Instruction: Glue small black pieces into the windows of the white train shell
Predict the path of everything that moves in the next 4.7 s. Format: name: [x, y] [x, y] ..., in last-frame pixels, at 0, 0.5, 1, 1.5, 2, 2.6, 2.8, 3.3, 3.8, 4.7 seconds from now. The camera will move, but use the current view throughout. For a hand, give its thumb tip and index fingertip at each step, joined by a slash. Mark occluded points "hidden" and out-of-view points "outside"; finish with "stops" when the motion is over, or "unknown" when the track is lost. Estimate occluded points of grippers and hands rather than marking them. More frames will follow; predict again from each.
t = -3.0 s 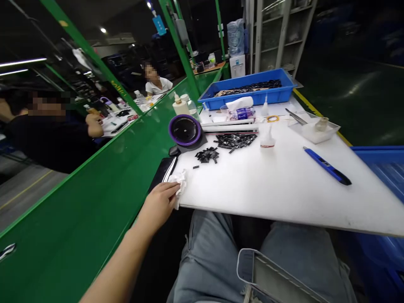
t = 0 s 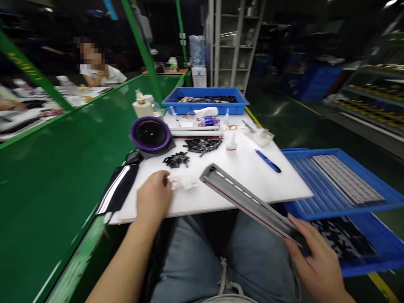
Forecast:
white train shell with red stripe: [252, 205] [205, 186] [210, 206] [208, 154] [211, 178] [204, 177] [203, 177] [213, 185] [201, 178] [201, 189]
crumpled white tissue: [182, 183] [185, 186] [190, 192] [199, 203] stops
right hand: [288, 241]/[288, 218] [293, 219]/[377, 203] [292, 233]/outside [281, 235]/[268, 203] [287, 268]/[270, 237] [278, 247]/[272, 258] [286, 236]/[269, 249] [300, 237]/[269, 247] [290, 230]/[274, 255] [299, 234]/[288, 264]

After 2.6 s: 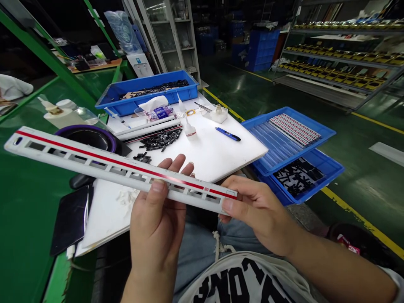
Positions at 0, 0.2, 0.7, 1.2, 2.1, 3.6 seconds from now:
white train shell with red stripe: [125, 172] [125, 172] [141, 176] [123, 174] [121, 185] [123, 186]
left hand: [160, 175]/[169, 163] [161, 175]/[170, 164] [158, 174]/[171, 164] [159, 176]/[168, 166] [153, 188]/[164, 170] [152, 187]/[165, 171]
right hand: [220, 203]/[220, 214] [224, 192]/[216, 208] [230, 187]/[215, 207] [227, 186]/[223, 211] [232, 185]/[232, 212] [229, 185]/[235, 214]

